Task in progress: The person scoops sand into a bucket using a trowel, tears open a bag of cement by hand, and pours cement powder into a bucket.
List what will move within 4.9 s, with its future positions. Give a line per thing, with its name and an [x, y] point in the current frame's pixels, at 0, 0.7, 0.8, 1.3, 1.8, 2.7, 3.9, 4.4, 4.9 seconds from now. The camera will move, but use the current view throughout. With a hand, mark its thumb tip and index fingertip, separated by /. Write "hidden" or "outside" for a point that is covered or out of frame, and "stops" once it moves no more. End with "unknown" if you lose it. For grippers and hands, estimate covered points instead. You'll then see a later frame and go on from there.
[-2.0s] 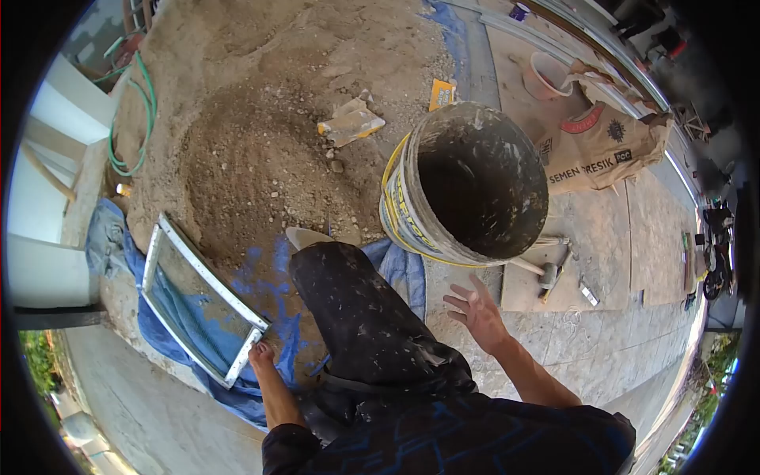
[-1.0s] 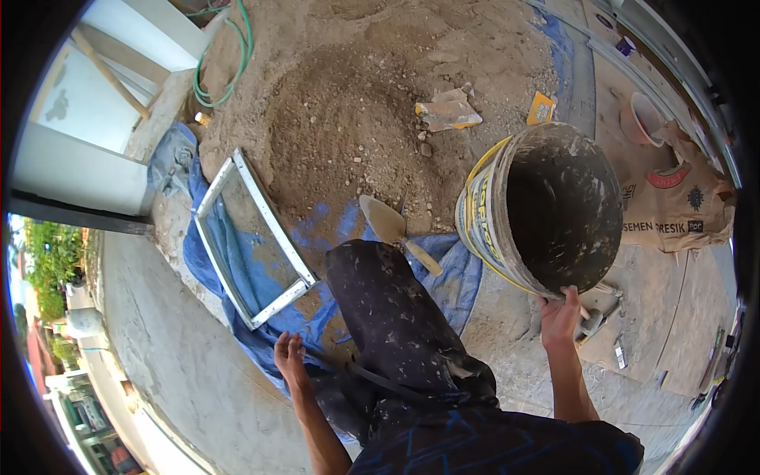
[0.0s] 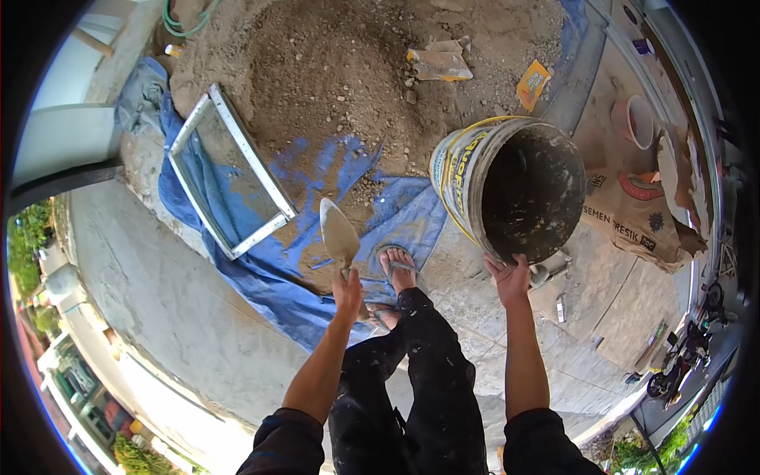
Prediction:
white paint bucket with yellow handle: [511, 190] [521, 147] [519, 132] [372, 165] [300, 152] [260, 63] [304, 72] [301, 87] [296, 86]
pointed trowel with wooden handle: [341, 241] [292, 353] [272, 353] [201, 343] [161, 286] [276, 32] [333, 49] [318, 20] [359, 24]
left hand: [354, 266]/[354, 270] [318, 376]/[319, 382] [310, 377]/[313, 383] [276, 372]/[284, 380] [219, 328]/[227, 334] [308, 25]/[307, 36] [258, 89]/[242, 125] [249, 100]/[242, 130] [251, 101]/[246, 129]
right hand: [515, 250]/[503, 243] [535, 214]/[525, 207] [541, 199]/[532, 195] [485, 203]/[468, 204] [355, 120]/[358, 128] [304, 14]/[326, 41] [375, 35]/[365, 35] [345, 29]/[339, 28] [377, 32]/[372, 25]

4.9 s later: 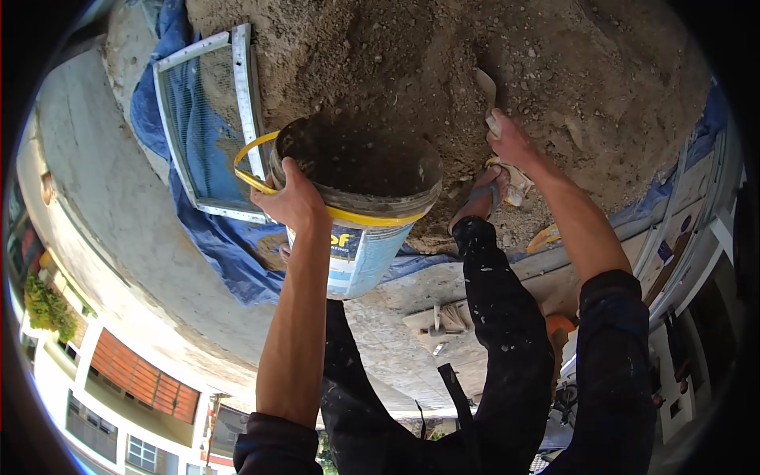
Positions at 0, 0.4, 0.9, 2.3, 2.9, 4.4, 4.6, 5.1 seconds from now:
white paint bucket with yellow handle: [355, 202] [355, 199] [355, 201] [356, 192] [358, 213] [345, 269] [351, 248] [371, 222]
pointed trowel with wooden handle: [486, 95] [509, 19] [462, 76] [415, 104] [458, 146] [446, 250] [455, 227] [491, 188]
long thin wire strand: hidden hidden hidden hidden hidden [220, 349] [222, 343] [230, 333]
left hand: [286, 160]/[264, 179] [282, 156]/[256, 174] [283, 153]/[260, 170] [278, 151]/[253, 170] [307, 214]/[271, 224] [140, 397]/[155, 390] [159, 454]/[163, 437] [238, 401]/[237, 399]
right hand: [493, 127]/[496, 106] [536, 72]/[538, 56] [472, 94]/[470, 77] [460, 135]/[444, 118] [441, 194]/[452, 183] [409, 309]/[425, 294] [421, 276]/[435, 260] [473, 211]/[480, 209]

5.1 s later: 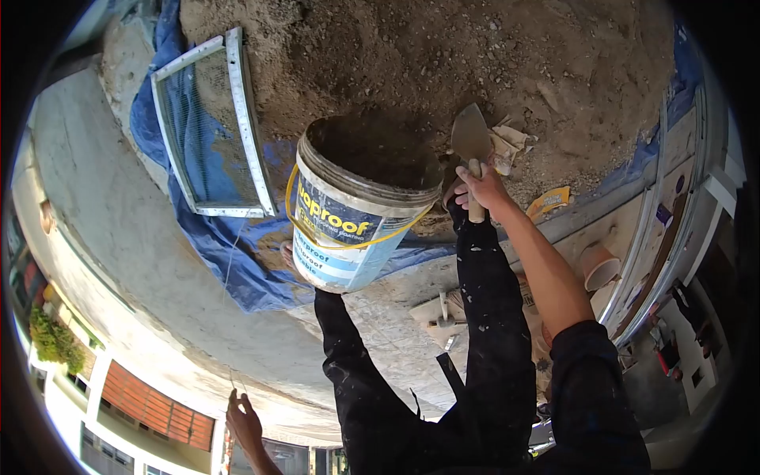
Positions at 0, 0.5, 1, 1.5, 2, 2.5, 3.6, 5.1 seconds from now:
pointed trowel with wooden handle: [471, 145] [446, 93] [391, 35] [374, 86] outside [363, 91] [444, 35] [419, 104]
left hand: [238, 392]/[238, 392] [328, 355]/[330, 375] [362, 297]/[358, 301] [336, 154]/[304, 167] [327, 164]/[315, 161] [323, 160]/[311, 158] stops
right hand: [458, 168]/[465, 168] [458, 125]/[457, 106] [442, 72]/[438, 57] [405, 88]/[394, 82] [398, 12]/[392, 7] [429, 79]/[420, 75] [499, 65]/[490, 54] [454, 136]/[441, 119]

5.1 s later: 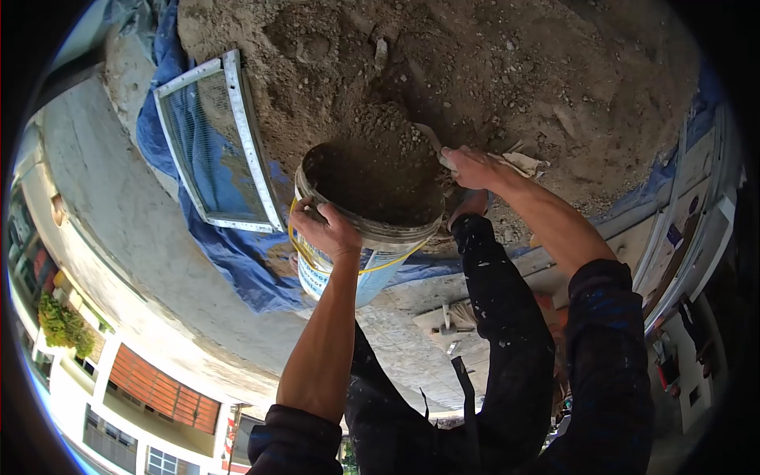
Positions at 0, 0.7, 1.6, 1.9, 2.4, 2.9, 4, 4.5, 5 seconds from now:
white paint bucket with yellow handle: [367, 216] [371, 227] [334, 333] [342, 332] [338, 333] [339, 294] [334, 295] [331, 296] [337, 288]
pointed trowel with wooden handle: [425, 134] [440, 161] [360, 250] [365, 252] [373, 262] [352, 215] [329, 193] [390, 245] [357, 132]
left hand: [321, 201]/[310, 197] [317, 165]/[319, 168] [320, 364]/[306, 352] [302, 347]/[314, 338] [299, 348]/[308, 340] [295, 321]/[302, 307] [273, 320]/[285, 326] [272, 320]/[285, 325] [270, 323]/[281, 319]
right hand: [460, 171]/[448, 151] [437, 200]/[439, 193] [363, 289]/[376, 270] [377, 294]/[385, 276] [383, 304]/[387, 293] [373, 261]/[379, 242] [357, 246]/[373, 229] [407, 297]/[415, 289] [355, 142]/[365, 137]

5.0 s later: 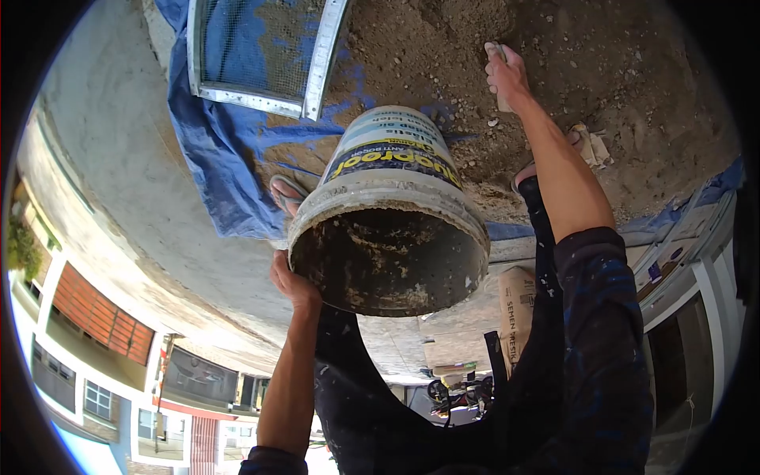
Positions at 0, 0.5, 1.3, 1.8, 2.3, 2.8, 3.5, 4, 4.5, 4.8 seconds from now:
white paint bucket with yellow handle: [388, 216] [388, 220] [388, 223] [387, 226] [392, 220] [387, 215] [388, 218] [384, 229] [389, 232] [387, 235]
pointed trowel with wooden handle: [487, 36] [506, 125] [391, 222] [426, 232] [428, 300] [568, 130] [452, 22] [479, 265] [372, 247] [408, 208]
right hand: [486, 43]/[487, 46] [536, 209]/[539, 190] [402, 265]/[407, 233] [427, 276]/[434, 247] [462, 375]/[471, 341] [564, 161]/[570, 158] [473, 56]/[486, 50] [493, 340]/[507, 318] [398, 286]/[408, 275] [411, 244]/[426, 239]

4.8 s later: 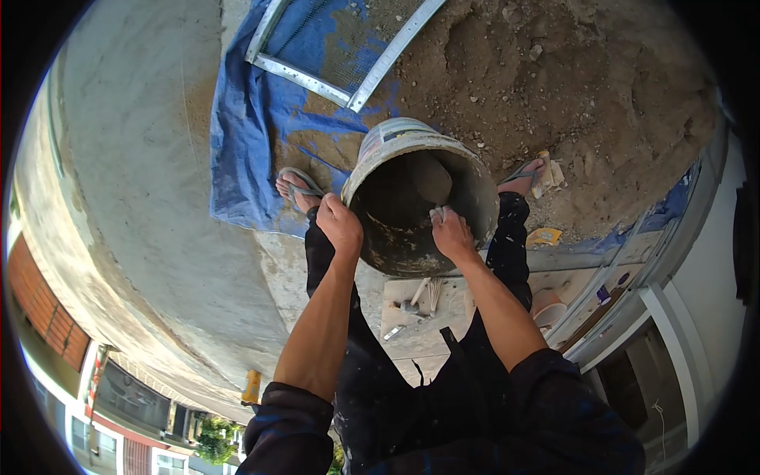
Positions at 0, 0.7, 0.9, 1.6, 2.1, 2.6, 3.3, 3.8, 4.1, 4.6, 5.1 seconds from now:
pointed trowel with wooden handle: [432, 183] [407, 228] [435, 212] [406, 218] [418, 214] [519, 338] [467, 348] [451, 352] [448, 339] [457, 332] [452, 334]
left hand: [328, 189]/[336, 200] [331, 188]/[339, 199] [330, 190]/[338, 199] [340, 182]/[346, 192] [277, 251]/[276, 262] [526, 349]/[519, 349] [572, 295]/[578, 280] [596, 459]/[585, 468] outside outside outside
right hand: [433, 210]/[442, 211] [424, 231]/[424, 251] [436, 241]/[434, 253] [421, 255]/[423, 244] [416, 251]/[418, 240] [487, 360]/[490, 352] [450, 366]/[448, 359] [432, 366]/[430, 363] [421, 359]/[421, 353] [419, 361]/[423, 349] [414, 367]/[417, 355]

